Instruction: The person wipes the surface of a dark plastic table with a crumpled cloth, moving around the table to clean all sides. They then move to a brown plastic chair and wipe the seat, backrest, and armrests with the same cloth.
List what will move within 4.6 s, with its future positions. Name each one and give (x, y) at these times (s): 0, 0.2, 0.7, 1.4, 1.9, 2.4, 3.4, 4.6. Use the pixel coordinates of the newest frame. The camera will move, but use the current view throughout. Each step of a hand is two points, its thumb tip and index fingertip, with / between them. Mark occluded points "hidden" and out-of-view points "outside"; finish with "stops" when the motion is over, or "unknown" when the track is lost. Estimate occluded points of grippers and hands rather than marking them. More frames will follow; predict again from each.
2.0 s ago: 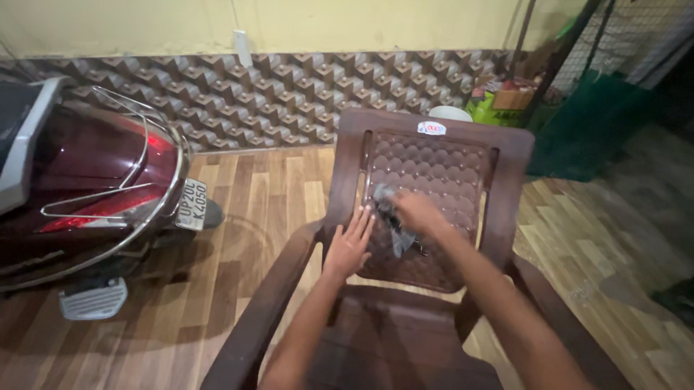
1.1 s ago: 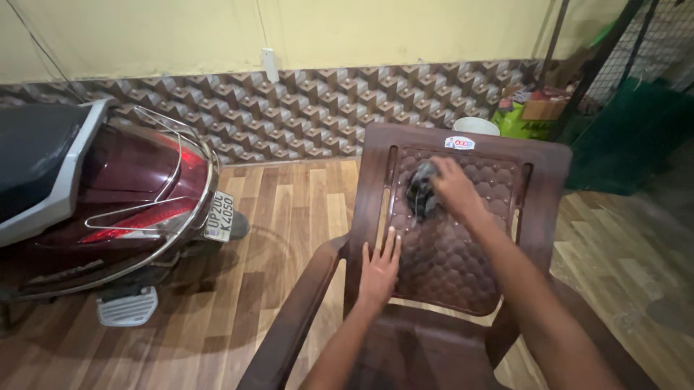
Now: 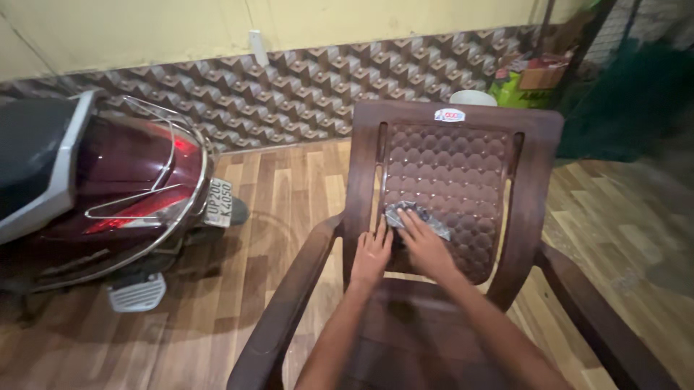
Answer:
crumpled grey checked cloth: (415, 219) (441, 218) (403, 234) (415, 236) (446, 245) (405, 247) (369, 182) (384, 299)
left hand: (381, 253)/(389, 226) (379, 267)/(387, 232) (384, 281)/(384, 248) (380, 276)/(386, 247) (375, 301)/(375, 287) (379, 312)/(379, 301) (364, 291)/(343, 274) (364, 295)/(362, 287)
right hand: (413, 246)/(402, 227) (452, 233)/(444, 217) (404, 255)/(401, 236) (435, 242)/(431, 226) (449, 260)/(454, 238) (418, 251)/(414, 236) (372, 199)/(364, 180) (378, 319)/(372, 300)

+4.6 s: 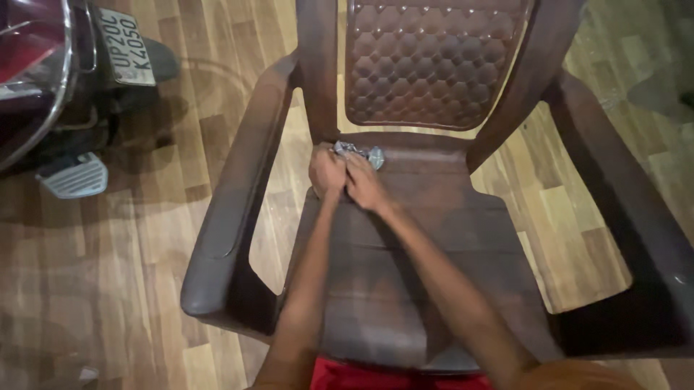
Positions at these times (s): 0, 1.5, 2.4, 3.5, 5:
crumpled grey checked cloth: (359, 156) (453, 183) (474, 206) (452, 225) (330, 252)
left hand: (336, 154)/(334, 146) (331, 197)/(308, 181) (309, 193)/(308, 211) (314, 199)/(308, 204) (297, 218)/(302, 229)
right hand: (353, 178)/(345, 159) (405, 199)/(428, 175) (438, 220)/(457, 198) (456, 233)/(456, 219) (313, 275)/(312, 247)

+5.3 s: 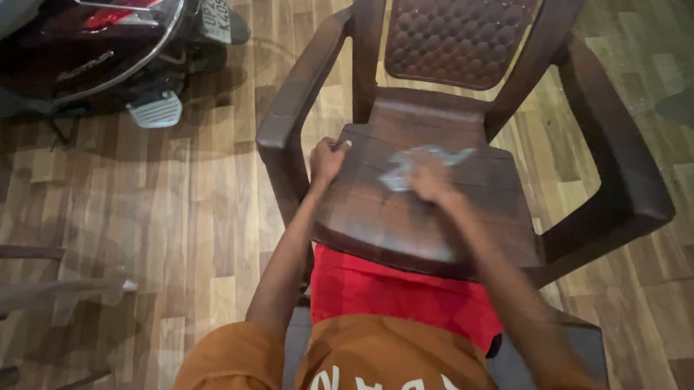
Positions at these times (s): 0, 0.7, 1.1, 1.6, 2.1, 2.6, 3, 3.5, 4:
crumpled grey checked cloth: (421, 167) (482, 167) (414, 170) (480, 172) (484, 166) (489, 161) (495, 165) (503, 170) (350, 222)
left hand: (348, 143)/(336, 145) (359, 153)/(341, 140) (360, 150)/(341, 137) (356, 148)/(341, 137) (350, 153)/(346, 140) (358, 169)/(342, 149) (351, 158)/(341, 147) (359, 172)/(345, 156) (359, 167)/(349, 154)
right hand: (403, 172)/(410, 159) (472, 171)/(486, 153) (417, 168)/(418, 159) (468, 178)/(480, 162) (341, 186)/(335, 164) (476, 168)/(486, 157) (343, 187)/(339, 171) (493, 174)/(508, 159) (352, 227)/(358, 201)

